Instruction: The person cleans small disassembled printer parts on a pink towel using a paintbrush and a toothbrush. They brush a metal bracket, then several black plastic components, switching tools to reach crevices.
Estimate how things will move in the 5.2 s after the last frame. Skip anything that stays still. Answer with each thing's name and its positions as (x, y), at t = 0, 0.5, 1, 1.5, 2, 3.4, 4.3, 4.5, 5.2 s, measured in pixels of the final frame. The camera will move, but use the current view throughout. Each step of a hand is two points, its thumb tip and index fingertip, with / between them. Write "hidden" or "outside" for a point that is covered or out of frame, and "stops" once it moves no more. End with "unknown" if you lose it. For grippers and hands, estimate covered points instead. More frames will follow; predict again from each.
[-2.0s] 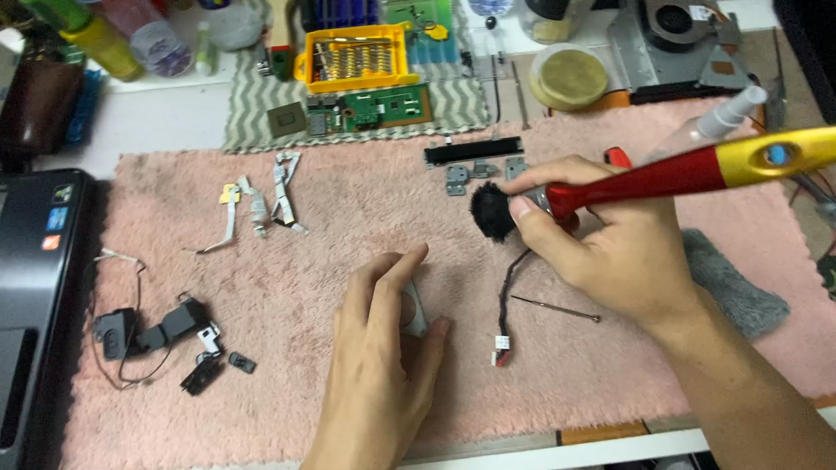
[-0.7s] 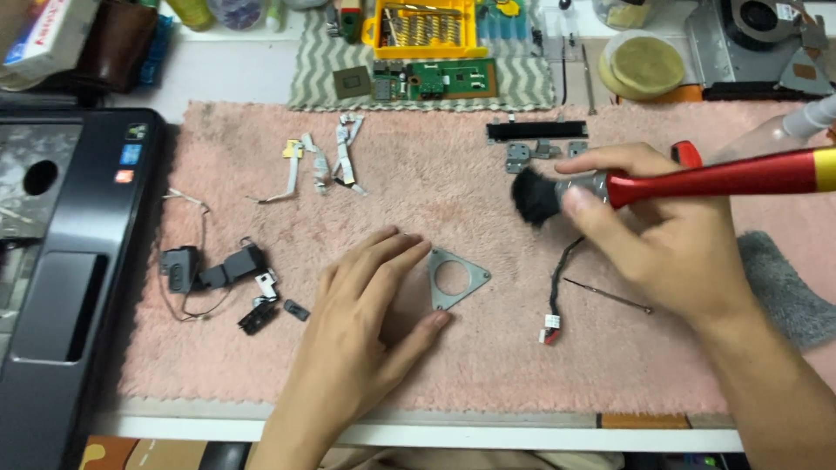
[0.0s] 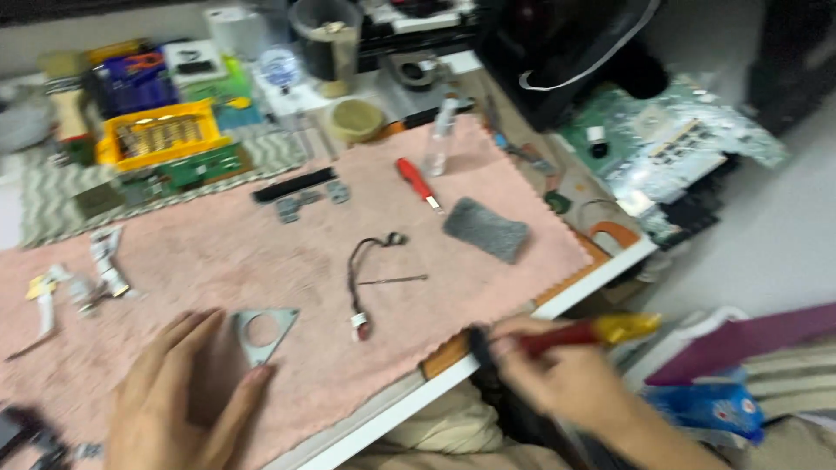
red and yellow paintbrush: (564, 337) (576, 275) (415, 278) (347, 234) (335, 240) (288, 253) (264, 240) (255, 241) (264, 247)
left hand: (264, 373)/(217, 313) (305, 444)/(232, 341) outside/(270, 456) (233, 397)/(182, 337) (249, 361)/(216, 311) (255, 366)/(171, 294) (256, 365)/(182, 298) (256, 365)/(182, 298) (257, 365)/(189, 299)
right hand: (505, 347)/(496, 337) (549, 314)/(557, 340) (420, 332)/(452, 361) (286, 302)/(285, 286) (285, 297)/(286, 292) (224, 319)/(222, 306) (230, 303)/(243, 309) (226, 309)/(238, 308) (231, 310)/(245, 314)

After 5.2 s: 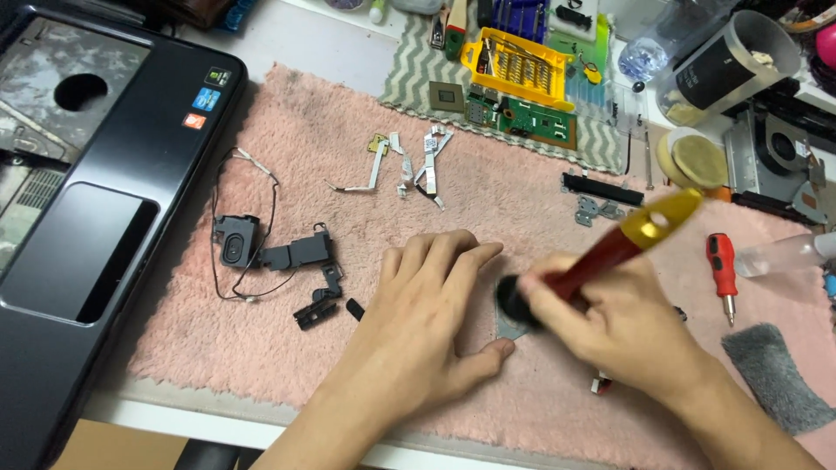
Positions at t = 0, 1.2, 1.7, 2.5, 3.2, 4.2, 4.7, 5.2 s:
red and yellow paintbrush: (601, 256) (619, 277) (579, 289) (769, 348) (834, 395) (639, 336) (635, 329) (649, 389)
triangular metal bracket: (511, 322) (517, 317) (511, 310) (539, 339) (563, 293) (543, 365) stops
left hand: (508, 351)/(498, 252) (511, 361)/(507, 282) (507, 394)/(504, 284) (515, 334)/(506, 318) (532, 304)/(519, 299) (563, 401)/(501, 360) (564, 400)/(503, 363) (557, 440)/(510, 359)
right hand: (526, 289)/(520, 294) (564, 292)/(565, 287) (514, 334)/(511, 346) (670, 324)/(642, 327) (697, 365)/(676, 355) (566, 336)/(564, 318) (558, 338)/(549, 326) (561, 416)/(552, 400)

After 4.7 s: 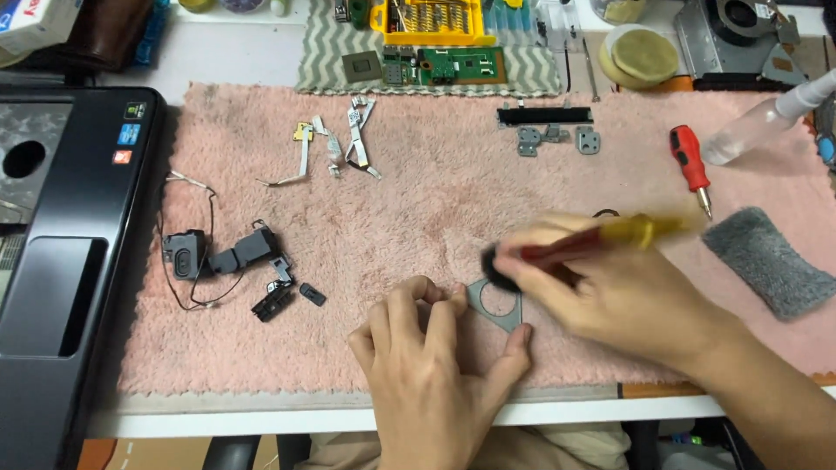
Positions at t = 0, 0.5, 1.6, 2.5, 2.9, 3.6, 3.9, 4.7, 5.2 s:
red and yellow paintbrush: (581, 244) (608, 301) (699, 268) (555, 233) (558, 274) (648, 295) (809, 250) (769, 263) (740, 255)
triangular metal bracket: (498, 302) (498, 298) (520, 305) (474, 296) (482, 296) (495, 297) (503, 252) (482, 149) (479, 148)
left hand: (526, 331)/(461, 308) (522, 370)/(465, 303) (529, 348)/(493, 286) (471, 327)/(455, 219) (458, 333)/(463, 243) (476, 349)/(501, 255) (512, 295)/(482, 223) (503, 180)/(455, 133) (516, 285)/(486, 184)
right hand: (503, 271)/(502, 264) (524, 346)/(521, 335) (594, 265)/(596, 251) (468, 294)/(480, 283) (472, 318)/(488, 321) (545, 325)/(550, 324) (648, 258)/(645, 260) (666, 245)/(664, 245) (671, 236)/(669, 240)

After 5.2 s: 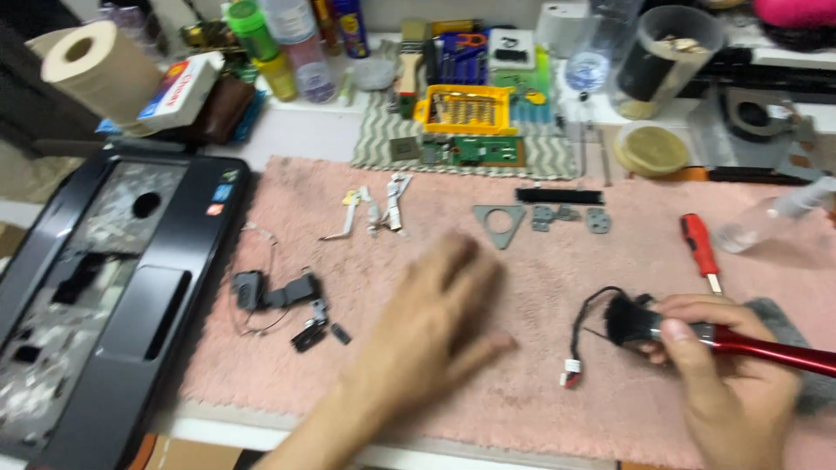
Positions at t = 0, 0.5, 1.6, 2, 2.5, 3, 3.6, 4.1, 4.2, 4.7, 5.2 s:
red and yellow paintbrush: (738, 345) hidden (319, 305) (317, 292) (278, 309) (499, 350) (742, 364) (641, 350) (642, 345) (690, 291) (669, 261)
black plastic latch with spring: (310, 338) hidden (309, 339) (299, 345) (269, 345) (412, 333) (444, 336) stops
left hand: (513, 348)/(492, 256) (330, 344)/(314, 349) (303, 361)/(297, 319) (291, 360)/(285, 355) (278, 358)/(279, 337) (428, 344)/(432, 328) (408, 329)/(414, 319) (411, 347)/(404, 350) (404, 345)/(396, 350) (400, 320)/(385, 329) (451, 334)/(452, 305)

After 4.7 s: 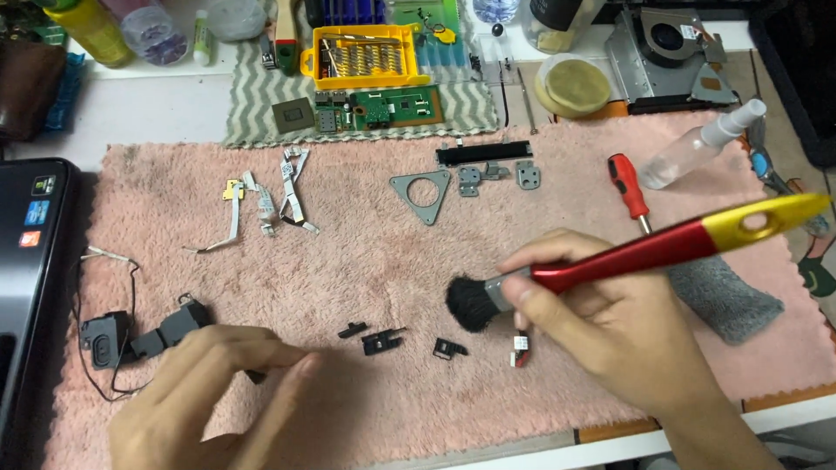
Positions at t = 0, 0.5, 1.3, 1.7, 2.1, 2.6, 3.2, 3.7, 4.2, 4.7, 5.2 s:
red and yellow paintbrush: (643, 253) (613, 217) (557, 320) (526, 345) (530, 329) (502, 322) (467, 323) (483, 318) (531, 315) (512, 324) (480, 307)
left hand: (318, 351)/(302, 366) (388, 350)/(383, 313) (387, 380)/(372, 374) (443, 434)/(414, 400) (460, 453)/(437, 378) (465, 447)/(439, 371) (489, 434)/(433, 360) (490, 425)/(435, 356) (455, 424)/(439, 361) (432, 440)/(440, 360) (431, 433)/(440, 356)
right hand: (512, 291)/(501, 279) (562, 238)/(558, 287) (510, 347)/(519, 325) (468, 378)/(446, 348) (431, 365)/(456, 355) (434, 357)/(454, 356) (431, 365)/(462, 372) (428, 360)/(453, 369) (439, 363)/(454, 355) (441, 369)/(446, 349) (450, 362)/(500, 363)

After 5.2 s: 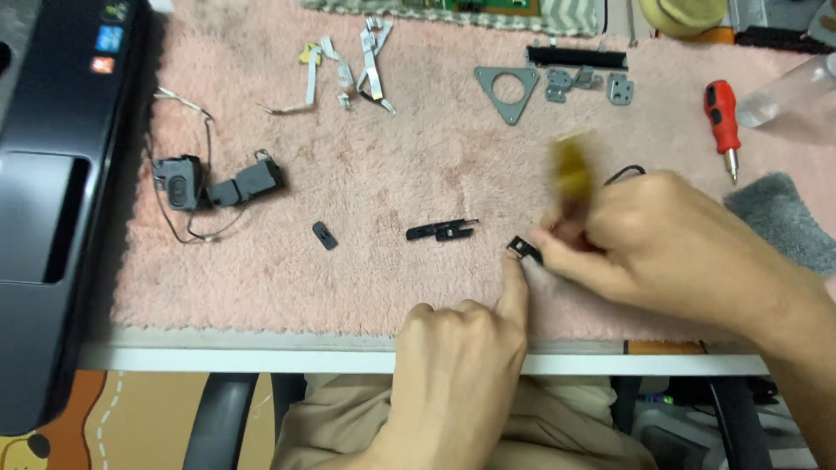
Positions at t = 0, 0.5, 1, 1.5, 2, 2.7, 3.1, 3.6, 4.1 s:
red and yellow paintbrush: (572, 202) (608, 210) (547, 213) (546, 186) (799, 195) (813, 200) (657, 243) (604, 214) (622, 202)
small black plastic clip with metal tab: (525, 249) (517, 249) (517, 248) (518, 247) (556, 252) (536, 254) (534, 254) stops
left hand: (489, 324)/(507, 257) (486, 318)/(507, 255) (486, 317)/(506, 255) (479, 320)/(503, 254) (557, 278)/(538, 242) (531, 246)/(522, 242) (533, 307)/(515, 276) (516, 311)/(510, 262) (516, 307)/(508, 268)
right hand: (532, 252)/(579, 261) (530, 239)/(556, 250) (523, 238)/(537, 254) (530, 231)/(562, 274) (700, 174)/(673, 195) (723, 176)/(715, 177) (563, 263)/(554, 236) (532, 258)/(519, 244) (552, 240)/(539, 238)

